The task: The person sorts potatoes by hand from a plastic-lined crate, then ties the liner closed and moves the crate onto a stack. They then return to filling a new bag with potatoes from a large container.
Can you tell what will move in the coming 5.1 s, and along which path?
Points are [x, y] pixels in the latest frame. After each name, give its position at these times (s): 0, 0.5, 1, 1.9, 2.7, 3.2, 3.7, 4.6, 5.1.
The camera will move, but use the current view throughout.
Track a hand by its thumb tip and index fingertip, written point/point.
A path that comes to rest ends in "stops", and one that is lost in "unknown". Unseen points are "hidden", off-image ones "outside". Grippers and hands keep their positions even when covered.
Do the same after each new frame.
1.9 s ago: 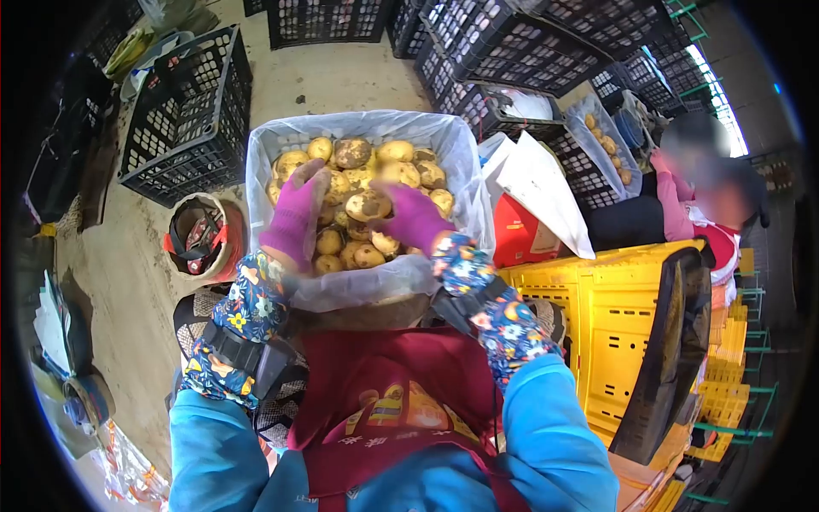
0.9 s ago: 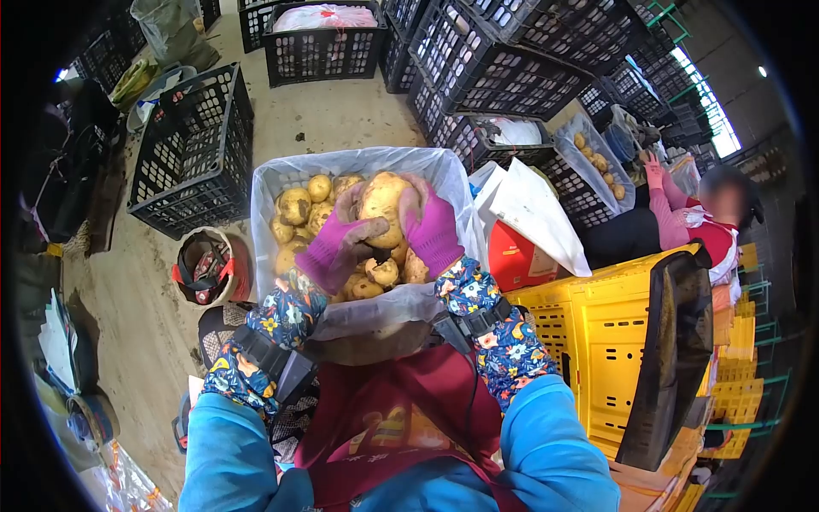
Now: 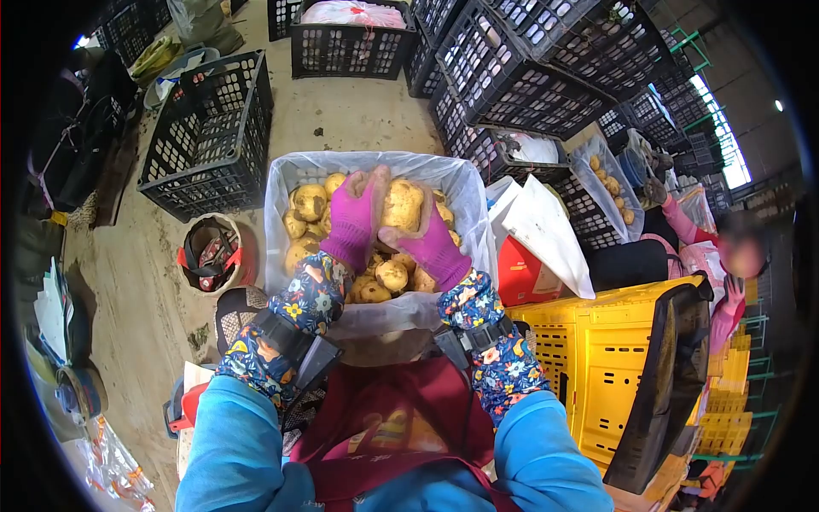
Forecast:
oblong yellow potato: [402, 207] [428, 192] [416, 193] [713, 353] hidden hidden hidden hidden hidden
round yellow potato: [392, 274] [392, 274] [392, 274] [392, 274] [395, 224] [406, 212] [695, 267] hidden hidden
large mud-patched potato: [425, 278] [425, 278] [425, 278] [425, 278] [425, 278] [425, 278] [425, 278] [419, 269] [410, 210]
left hand: [387, 175]/[386, 178] [407, 192]/[394, 176] [388, 200]/[389, 181] [336, 178]/[352, 184] [392, 212]/[388, 205] [389, 212]/[397, 201] [358, 186]/[381, 199] [379, 205]/[385, 202] [426, 234]/[380, 172]
right hand: [382, 235]/[404, 182] [421, 208]/[428, 183] [420, 200]/[426, 171] [707, 312]/[716, 282] [410, 203]/[403, 188] [397, 243]/[412, 187] [695, 285]/[687, 244] [412, 277]/[424, 246] [448, 199]/[418, 200]

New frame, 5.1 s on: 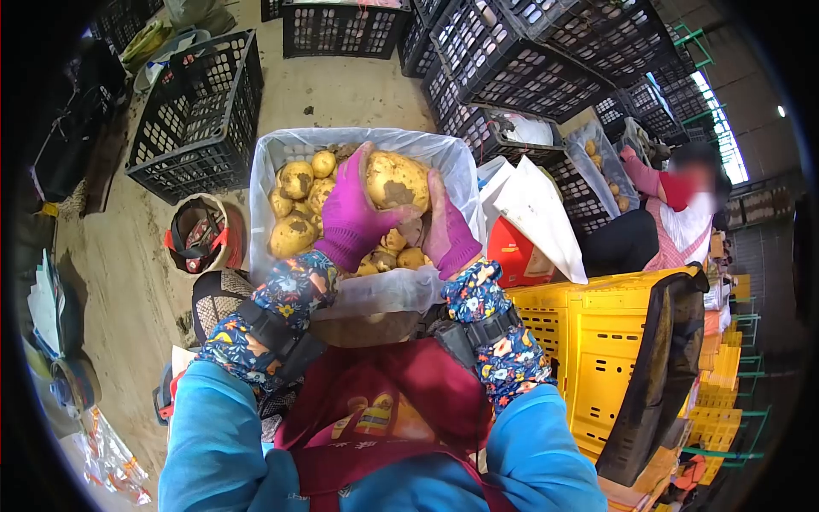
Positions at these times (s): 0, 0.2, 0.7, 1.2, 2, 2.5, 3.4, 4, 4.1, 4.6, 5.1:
large mud-patched potato: [395, 184] [400, 180] [405, 181] [406, 186] [409, 197] [403, 202] [400, 191] [658, 215] [719, 284] hidden hidden
smooth pale yellow potato: [445, 264] [445, 264] [445, 264] [445, 264] [445, 264] [445, 264] [445, 264] [445, 264] [445, 264] [437, 257] [432, 253]
left hand: [412, 210]/[365, 146] [406, 204]/[366, 140] [382, 173]/[369, 137] [384, 172]/[379, 136] [369, 191]/[381, 145] [372, 183]/[383, 170] [374, 208]/[381, 180] [375, 218]/[375, 201] [381, 254]/[379, 228] [383, 303]/[387, 297] [409, 314]/[409, 306]
right hand: [437, 174]/[406, 175] [440, 170]/[408, 168] [409, 209]/[421, 169] [427, 198]/[418, 173] [426, 208]/[420, 177] [428, 189]/[426, 169] [432, 207]/[429, 163] [662, 245]/[637, 192] [704, 275]/[702, 235] [417, 249]/[417, 237] [425, 257]/[430, 238]

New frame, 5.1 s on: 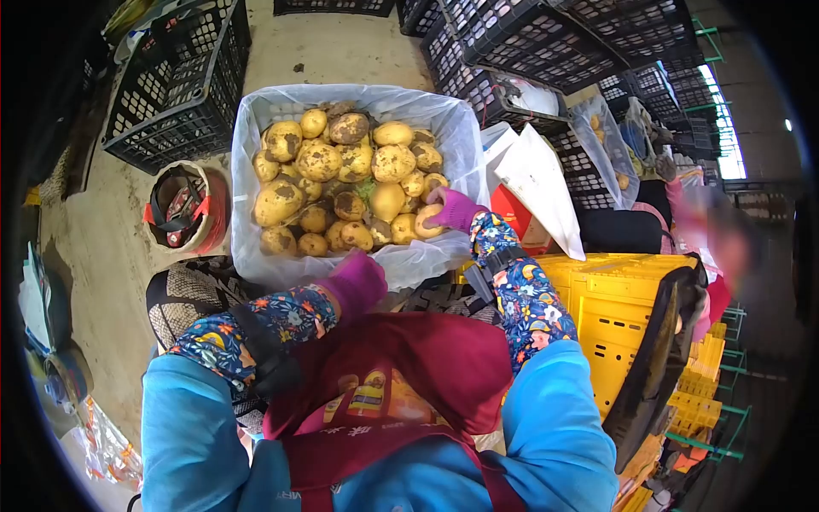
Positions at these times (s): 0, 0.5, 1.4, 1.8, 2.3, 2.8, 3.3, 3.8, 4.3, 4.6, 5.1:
smooth pale yellow potato: [430, 221] [434, 176] [402, 171] [392, 187] [403, 183] [397, 190] [713, 333] hidden hidden hidden hidden
mud-speckled round potato: [393, 163] [393, 163] [393, 163] [393, 163] [393, 163] [393, 163] [393, 163] [393, 163] [377, 171] [387, 158] [393, 163]
left hand: [405, 289]/[405, 280] [409, 205]/[394, 176] [390, 165]/[384, 130] [378, 149]/[378, 149] [379, 151]/[376, 144] [378, 157]/[381, 157] [364, 157]/[355, 143] [356, 141]/[354, 132] [342, 137]/[342, 133] [361, 151]/[387, 168] [384, 180]/[381, 130]
right hand: [422, 226]/[427, 204] [416, 213]/[442, 144] [382, 200]/[435, 128] [372, 225]/[396, 156] [393, 208]/[411, 157] [385, 213]/[410, 157] [698, 279]/[696, 217] [401, 188]/[420, 151] [364, 184]/[376, 156] [382, 176]/[392, 132] [416, 154]/[429, 118]

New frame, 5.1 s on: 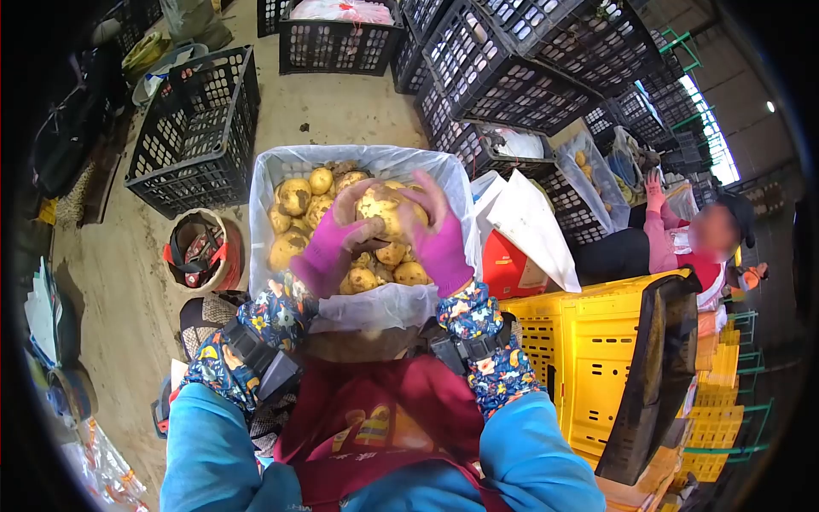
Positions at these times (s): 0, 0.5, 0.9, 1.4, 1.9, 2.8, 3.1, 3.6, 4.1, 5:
mud-speckled round potato: [389, 212] [383, 219] [396, 209] [405, 201] [533, 195] hidden hidden hidden hidden hidden
small oval yellow potato: hidden hidden hidden hidden [412, 231] [407, 223] [381, 217] [319, 200] [358, 229] [326, 207]
mud-spotted yellow potato: [390, 248] [390, 248] [390, 248] [390, 248] [390, 248] [390, 248] [392, 244] [395, 235] [399, 223] hidden
left hand: [382, 226]/[379, 186] [375, 203]/[370, 183] [370, 189]/[369, 184] [383, 212]/[378, 185] [354, 219]/[356, 189] [363, 203]/[359, 191] [394, 229]/[385, 196] [310, 176]/[321, 179] [355, 204]/[366, 203] [325, 182]/[337, 180]
right hand: [407, 205]/[416, 174] [402, 209]/[396, 192] [391, 239]/[423, 188] [415, 210]/[423, 186] [552, 196]/[520, 177] [409, 211]/[414, 221] [405, 198]/[402, 204] [376, 263]/[385, 230] [414, 224]/[399, 199] [363, 280]/[351, 255]

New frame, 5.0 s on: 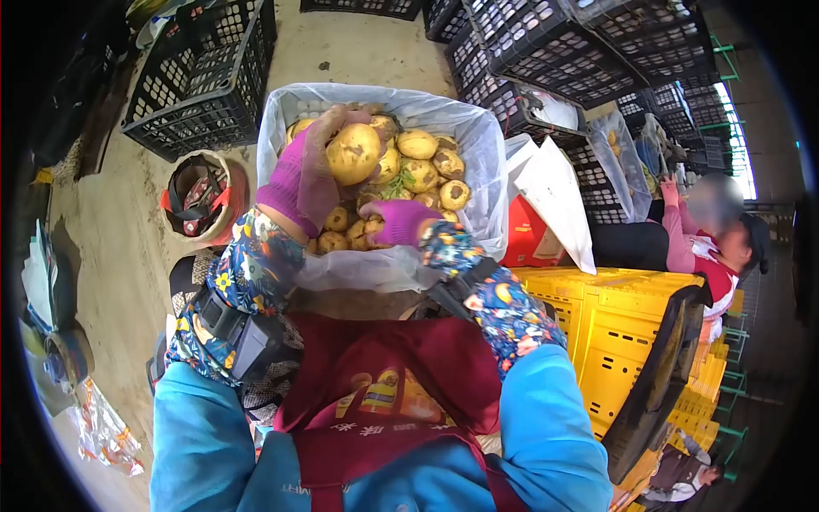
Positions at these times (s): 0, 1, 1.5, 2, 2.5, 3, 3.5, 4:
small oval yellow potato: [353, 154] [400, 217] [365, 168] [347, 158] [376, 188] [406, 219] [400, 213] [373, 190]
round yellow potato: [376, 228] [421, 165] [712, 296] hidden hidden hidden hidden hidden
mud-spotted yellow potato: hidden hidden hidden hidden [421, 164] [434, 162] [524, 173] hidden
left hand: [352, 123]/[367, 122] [401, 163]/[420, 182] [373, 163]/[376, 132] [340, 115]/[360, 126] [414, 203]/[408, 137] [418, 157]/[447, 174] [413, 164]/[428, 174] [381, 149]/[399, 139]
right hand: [380, 237]/[369, 207] [427, 190]/[444, 133] [709, 261]/[721, 252] [364, 222]/[359, 196] [405, 174]/[425, 137] [479, 141]/[467, 144] [567, 169]/[523, 150] [453, 199]/[442, 176]

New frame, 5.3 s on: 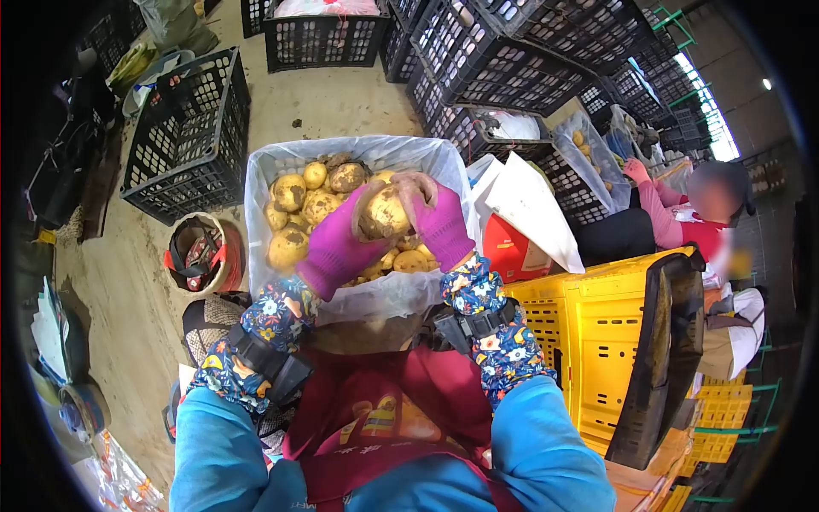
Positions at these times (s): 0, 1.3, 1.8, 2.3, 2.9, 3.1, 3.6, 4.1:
mud-caked potato: [385, 211] [390, 200] [393, 195] [395, 202] [393, 189] [385, 199] [378, 205] [386, 196]
left hand: [387, 240]/[379, 184] [390, 227]/[386, 177] [380, 222]/[397, 210] [373, 208]/[399, 219] [373, 195]/[384, 187] [392, 234]/[376, 173] [389, 233]/[372, 182] [385, 224]/[370, 165]
right hand: [400, 189]/[398, 179] [418, 172]/[409, 169] [397, 177]/[398, 171] [416, 181]/[406, 186] [379, 216]/[394, 162] [394, 191]/[396, 176] [386, 191]/[390, 169] [400, 197]/[391, 171]

